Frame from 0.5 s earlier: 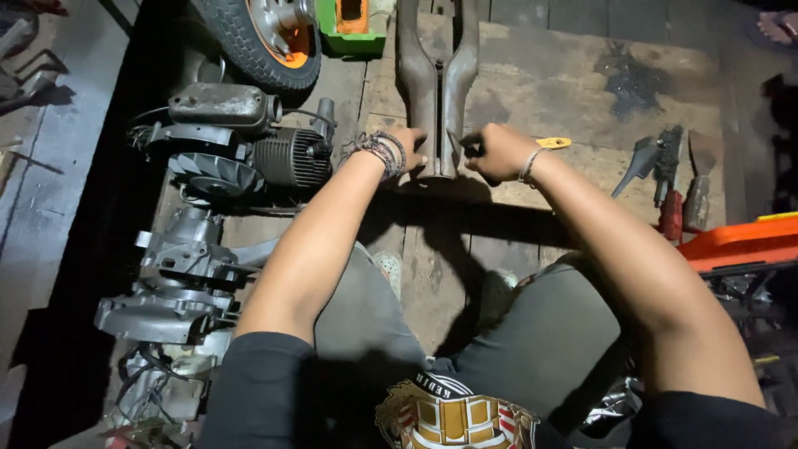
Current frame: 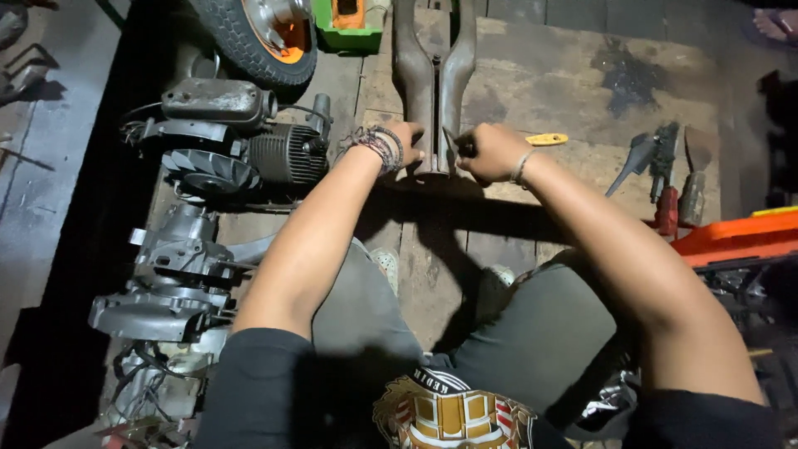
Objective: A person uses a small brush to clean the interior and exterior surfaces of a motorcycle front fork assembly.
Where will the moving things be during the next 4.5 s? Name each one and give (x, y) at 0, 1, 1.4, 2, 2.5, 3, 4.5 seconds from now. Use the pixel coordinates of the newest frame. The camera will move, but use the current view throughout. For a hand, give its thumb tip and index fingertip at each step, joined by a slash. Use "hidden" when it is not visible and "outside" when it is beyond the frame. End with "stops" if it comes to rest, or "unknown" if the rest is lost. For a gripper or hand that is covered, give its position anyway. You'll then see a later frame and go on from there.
small dark-handled brush: (458, 143) (455, 146) (455, 144) (457, 152) (455, 154) (456, 146) (454, 166)
right hand: (455, 161)/(466, 161) (456, 158)/(456, 152) (450, 160)/(458, 156) (452, 164)/(459, 167) (454, 165)/(457, 163) (455, 161)/(459, 161) (457, 191)/(467, 185)

